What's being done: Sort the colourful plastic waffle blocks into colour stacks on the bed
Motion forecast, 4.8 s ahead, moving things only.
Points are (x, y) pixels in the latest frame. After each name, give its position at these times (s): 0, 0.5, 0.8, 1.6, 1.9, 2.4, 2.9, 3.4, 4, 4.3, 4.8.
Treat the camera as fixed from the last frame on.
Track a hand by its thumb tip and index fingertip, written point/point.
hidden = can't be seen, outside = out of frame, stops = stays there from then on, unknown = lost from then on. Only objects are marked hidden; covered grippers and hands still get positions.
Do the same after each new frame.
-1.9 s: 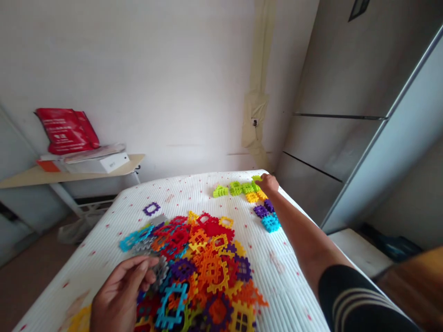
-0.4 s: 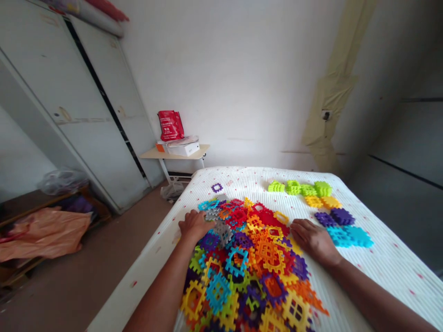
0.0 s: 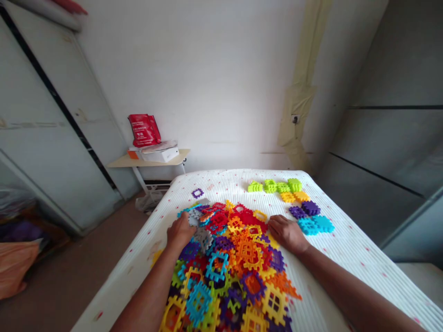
lime green waffle block: hidden (194, 221) (204, 225) (223, 237) (221, 240) (214, 247) (217, 245) (255, 180) (255, 183) stops
left hand: (194, 226)/(190, 218) (189, 228)/(192, 217) (199, 229)/(200, 222) (215, 241)/(214, 242) (214, 241)/(214, 248) (210, 235)/(210, 245) (212, 236)/(215, 244) (201, 230)/(204, 234) (199, 229)/(202, 236) (184, 220)/(188, 223) (202, 206)/(197, 205)
right hand: (271, 225)/(271, 229) (271, 225)/(272, 231) (272, 224)/(272, 230) (231, 239)/(230, 242) (225, 258)/(221, 255) (227, 248)/(218, 243) (226, 240)/(219, 237) (260, 182)/(256, 177) (259, 185)/(255, 182) (258, 183)/(252, 177) (258, 222)/(253, 222)

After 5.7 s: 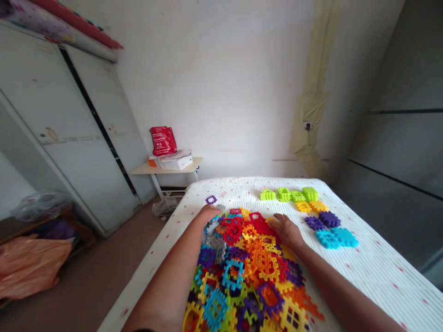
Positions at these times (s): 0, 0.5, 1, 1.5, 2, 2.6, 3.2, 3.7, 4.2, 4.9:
lime green waffle block: hidden hidden hidden (217, 218) (237, 253) (215, 268) (288, 227) (289, 229) (300, 202) (297, 191)
light blue waffle block: hidden hidden hidden (210, 224) (225, 254) (214, 257) (213, 253) (224, 253) stops
grey waffle block: hidden hidden hidden (212, 239) (228, 268) (218, 283) (214, 283) stops
right hand: (272, 221)/(273, 215) (257, 223)/(263, 221) (254, 224)/(254, 222) (250, 261)/(246, 244) (259, 253)/(254, 242) (250, 255)/(242, 249) (289, 219)/(286, 218) (291, 236)/(294, 227) (298, 209)/(302, 204) (296, 194)/(300, 193)

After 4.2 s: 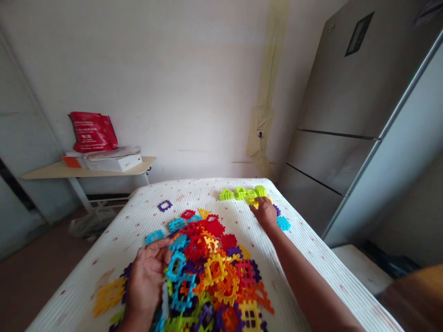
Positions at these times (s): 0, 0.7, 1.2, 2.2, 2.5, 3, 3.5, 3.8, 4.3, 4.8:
lime green waffle block: (253, 200) (251, 191) stops
lime green waffle block: hidden hidden hidden (163, 286) (163, 290) (179, 250) (174, 249) (174, 252) (176, 262) (182, 262)
light blue waffle block: (176, 267) (175, 267) (178, 266) (180, 292) stops
left hand: (146, 249)/(168, 243) (147, 247)/(167, 244) (143, 249)/(165, 244) (119, 256)/(148, 250) (123, 256)/(152, 251) (169, 249)/(170, 257) (167, 248)/(165, 258) (168, 248)/(167, 260) (173, 253)/(171, 262) (180, 252)/(176, 266)
right hand: (252, 206)/(255, 202) (251, 193)/(253, 192) (251, 194)/(253, 192) (179, 261)/(170, 251) (175, 276)/(168, 272) (189, 249)/(188, 253) (179, 268)/(173, 270) (194, 242)/(188, 243) (188, 258)/(184, 258) (188, 260)/(187, 257)

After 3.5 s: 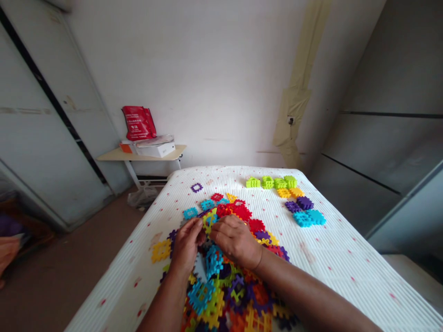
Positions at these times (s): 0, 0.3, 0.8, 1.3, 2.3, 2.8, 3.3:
lime green waffle block: (210, 222) (210, 225) (211, 234) (215, 235) (253, 178) stops
left hand: (204, 221)/(202, 228) (204, 221)/(203, 231) (208, 226)/(206, 233) (214, 226)/(210, 237) (206, 221)/(210, 233) (206, 222)/(210, 233) (203, 221)/(206, 231)
right hand: (215, 238)/(210, 239) (227, 219)/(222, 219) (221, 231)/(218, 231) (221, 234)/(220, 232) (256, 180)/(255, 177) (256, 181)/(255, 178) (255, 180)/(252, 174)

